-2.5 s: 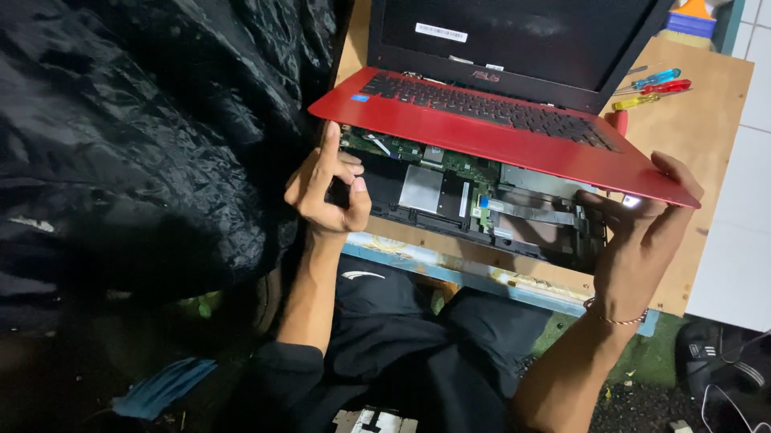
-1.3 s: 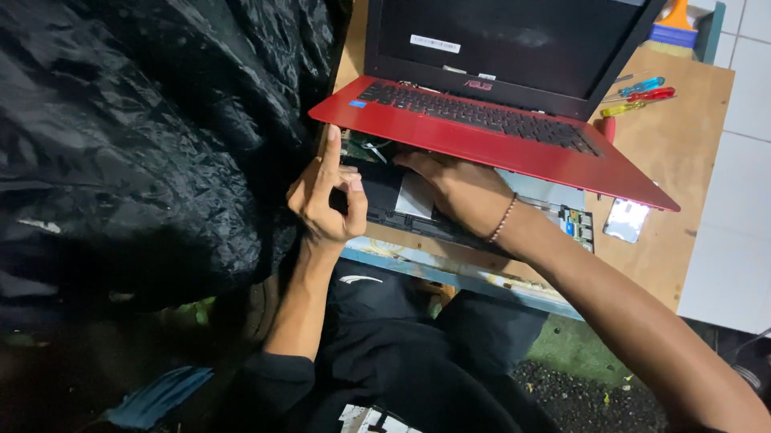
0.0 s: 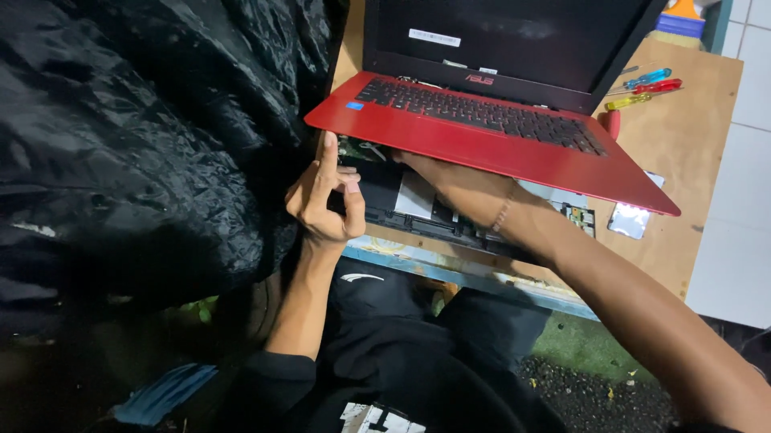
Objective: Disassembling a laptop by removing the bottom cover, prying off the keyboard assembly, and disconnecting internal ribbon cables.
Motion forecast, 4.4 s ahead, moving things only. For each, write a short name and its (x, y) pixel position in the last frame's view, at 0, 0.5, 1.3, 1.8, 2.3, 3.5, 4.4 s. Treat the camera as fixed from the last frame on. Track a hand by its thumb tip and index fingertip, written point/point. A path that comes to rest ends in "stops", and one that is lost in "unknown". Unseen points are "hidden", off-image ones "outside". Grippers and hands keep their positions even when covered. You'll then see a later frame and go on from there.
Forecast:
red keyboard assembly: (484, 137) (478, 134) (483, 136) (484, 134) (483, 134) (483, 140) (465, 146)
left hand: (345, 177)/(332, 134) (346, 180)/(333, 140) (351, 180)/(335, 141) (349, 181)/(331, 140) (350, 182)/(334, 142) (350, 188)/(334, 146) (344, 196)/(331, 169)
right hand: (429, 164)/(396, 144) (448, 181)/(462, 184) (417, 168)/(438, 151) (431, 171)/(441, 151) (430, 165)/(447, 155) (371, 201)/(371, 171) (593, 212)/(592, 200)

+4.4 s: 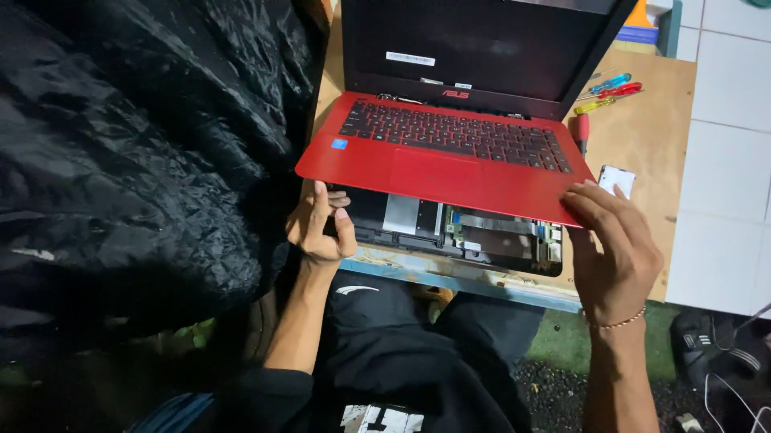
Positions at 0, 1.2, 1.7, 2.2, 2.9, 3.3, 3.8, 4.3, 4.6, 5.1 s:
red keyboard assembly: (443, 154) (501, 39) (490, 40) (490, 40) (483, 42) (481, 39) (485, 37) (476, 54) stops
open laptop chassis: (443, 204) (445, 187) (447, 188) (448, 188) (449, 191) (449, 192) (447, 191) (441, 190) (439, 188) (446, 190)
left hand: (333, 209)/(319, 183) (331, 197)/(329, 178) (337, 192)/(332, 173) (357, 183)/(340, 155) (354, 186)/(338, 158) (354, 188)/(338, 161) (351, 189)/(334, 163) (348, 199)/(328, 171) (347, 214)/(330, 182) (351, 217)/(333, 186)
right hand: (568, 208)/(565, 197) (654, 21)/(689, 13) (610, 56)/(627, 58) (607, 45)/(591, 61) (600, 31)/(596, 64) (593, 26)/(588, 56) (602, 37)/(596, 47) (562, 188)/(585, 178) (529, 240)/(549, 218) (536, 242)/(548, 222)

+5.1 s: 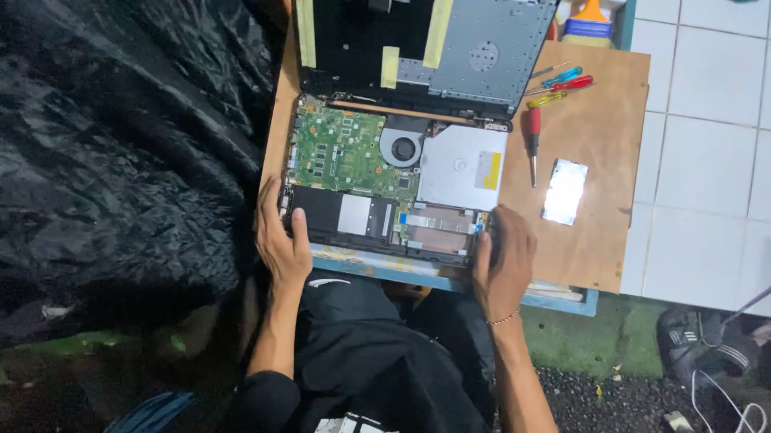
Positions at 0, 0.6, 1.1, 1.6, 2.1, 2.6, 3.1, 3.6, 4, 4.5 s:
large red and black screwdriver: (532, 138) (532, 138) (556, 138) (563, 227) (534, 230) (508, 241) (502, 231) (498, 225) (489, 214) (484, 210)
left hand: (297, 210)/(279, 180) (305, 207)/(282, 177) (313, 209)/(283, 176) (376, 218)/(371, 196) (394, 224)/(392, 204) (469, 232)/(470, 222) stops
right hand: (482, 232)/(494, 212) (522, 193)/(539, 179) (552, 148)/(556, 153) (567, 222)/(557, 223) (519, 231)/(518, 232) (480, 237)/(491, 230) (485, 231)/(498, 232) (484, 235)/(499, 236) (483, 231)/(496, 226) (483, 232)/(496, 224)

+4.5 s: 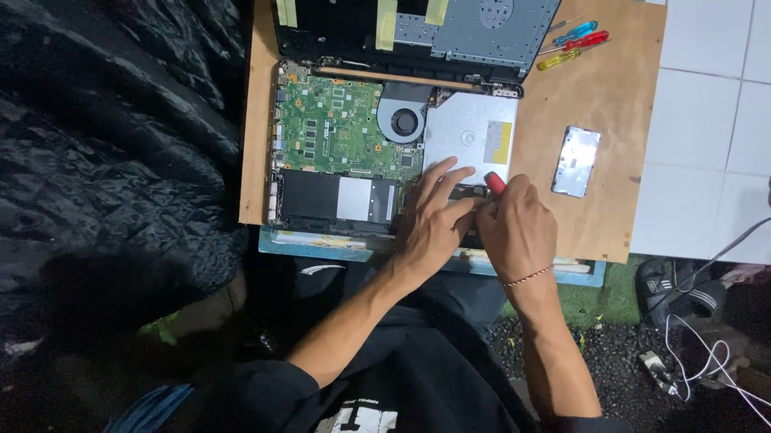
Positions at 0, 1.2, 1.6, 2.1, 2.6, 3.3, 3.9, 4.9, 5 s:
large red and black screwdriver: (495, 188) (532, 201) (533, 206) (543, 210) (559, 220) (496, 217) (513, 213) (497, 195) (497, 195)
white ribbon cable with blue ends: hidden (470, 205) (486, 208) (469, 201) (396, 191) (374, 212) (369, 210) stops
left hand: (475, 210)/(479, 205) (480, 212)/(480, 203) (486, 211)/(482, 202) (464, 208)/(469, 192) (358, 196)/(374, 182) (359, 213)/(368, 211) stops
right hand: (493, 211)/(507, 203) (499, 209)/(522, 215) (499, 212)/(521, 218) (508, 208)/(526, 219) (525, 210)/(531, 209) (487, 215)/(501, 219) (492, 213)/(505, 222) (500, 209)/(504, 204) (501, 210)/(506, 203)

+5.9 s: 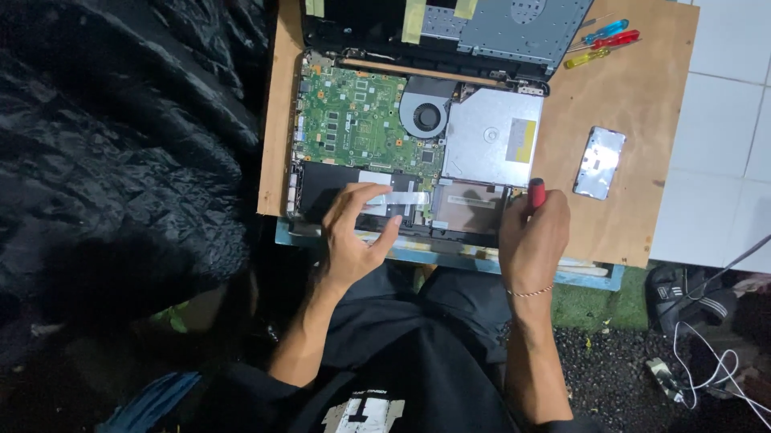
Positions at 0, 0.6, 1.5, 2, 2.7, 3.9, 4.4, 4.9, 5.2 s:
large red and black screwdriver: (535, 195) (532, 204) (522, 218) (522, 209) (542, 205) (526, 202) (538, 193) (561, 193) (555, 189)
white ribbon cable with blue ends: (402, 198) (404, 199) (406, 201) (405, 200) (406, 200) (406, 200) (407, 200) (426, 196) (413, 197)
left hand: (396, 212)/(393, 192) (418, 206)/(408, 190) (418, 208)/(409, 194) (418, 208)/(410, 194) (416, 203)/(410, 195) (416, 205)/(409, 195) (418, 204)/(411, 195) (440, 193)/(443, 165) (414, 190)/(424, 181)
right hand: (530, 206)/(533, 207) (506, 206)/(526, 208) (517, 221)/(522, 221) (514, 218)/(523, 213) (513, 209)/(532, 200) (528, 203)/(531, 203) (524, 196)/(537, 193) (546, 194)/(565, 178) (542, 194)/(565, 177)

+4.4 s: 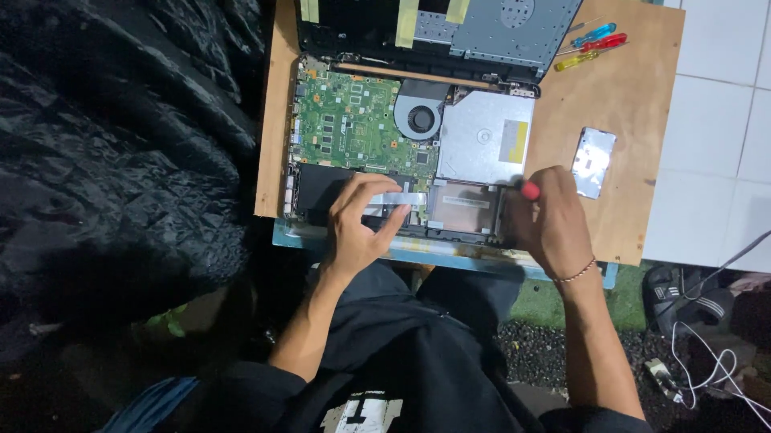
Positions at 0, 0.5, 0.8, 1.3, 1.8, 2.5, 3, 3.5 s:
large red and black screwdriver: (528, 190) (550, 190) (544, 187) (537, 179) stops
white ribbon cable with blue ends: (399, 198) (416, 195) (404, 196) (404, 196) (402, 196) (405, 199) (410, 199) (456, 203)
left hand: (409, 202)/(402, 194) (430, 191)/(432, 163) (405, 189)/(414, 179) (398, 190)/(413, 196) (401, 192)/(412, 195) (403, 193)/(413, 195) (415, 198)/(425, 188) (471, 231)/(471, 182)
right hand: (514, 194)/(527, 191) (536, 192)/(554, 176) (533, 192)/(555, 175) (511, 219)/(509, 201) (507, 217)/(507, 201) (502, 214)/(503, 199) (496, 214)/(520, 196) (496, 210)/(515, 189)

